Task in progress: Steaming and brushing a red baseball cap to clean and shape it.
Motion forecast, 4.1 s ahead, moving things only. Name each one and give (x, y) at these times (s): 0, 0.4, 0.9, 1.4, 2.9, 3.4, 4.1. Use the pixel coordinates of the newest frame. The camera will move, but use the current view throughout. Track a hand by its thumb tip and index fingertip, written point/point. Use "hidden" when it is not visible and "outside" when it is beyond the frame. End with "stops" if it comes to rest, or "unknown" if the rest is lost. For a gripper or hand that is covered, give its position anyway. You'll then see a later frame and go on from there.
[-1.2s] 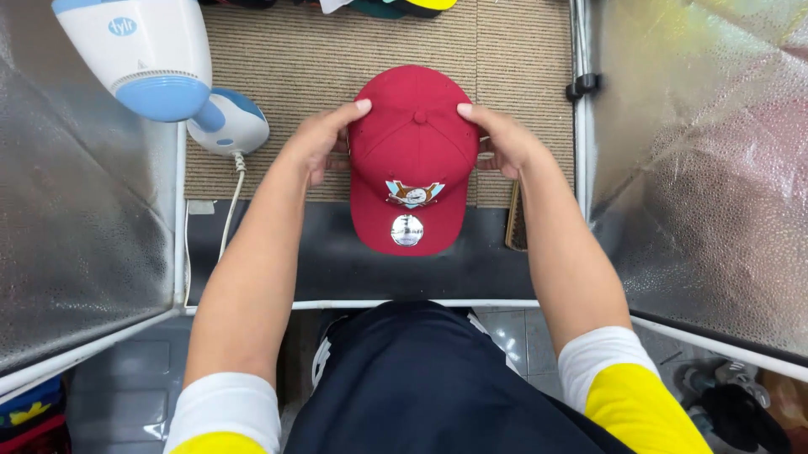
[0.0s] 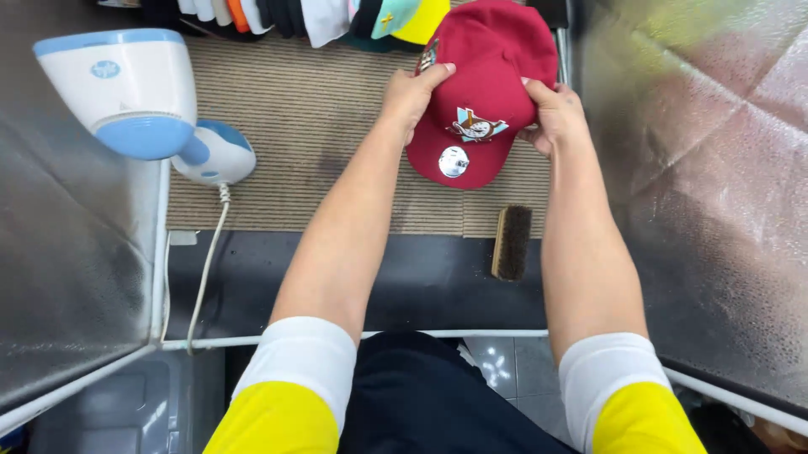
red baseball cap: (480, 95) (481, 92) (481, 95) (472, 93) (388, 236) (384, 273) (406, 257)
left hand: (451, 68)/(436, 78) (451, 62)/(425, 71) (450, 78)/(420, 79) (439, 89)/(420, 73) (386, 236)/(382, 220) (374, 233)/(374, 221) (330, 234)/(337, 226)
right hand: (520, 79)/(532, 81) (516, 80)/(537, 76) (519, 78)/(534, 77) (505, 82)/(520, 69) (436, 180)/(438, 160) (427, 265)/(417, 247) (470, 211)/(427, 202)

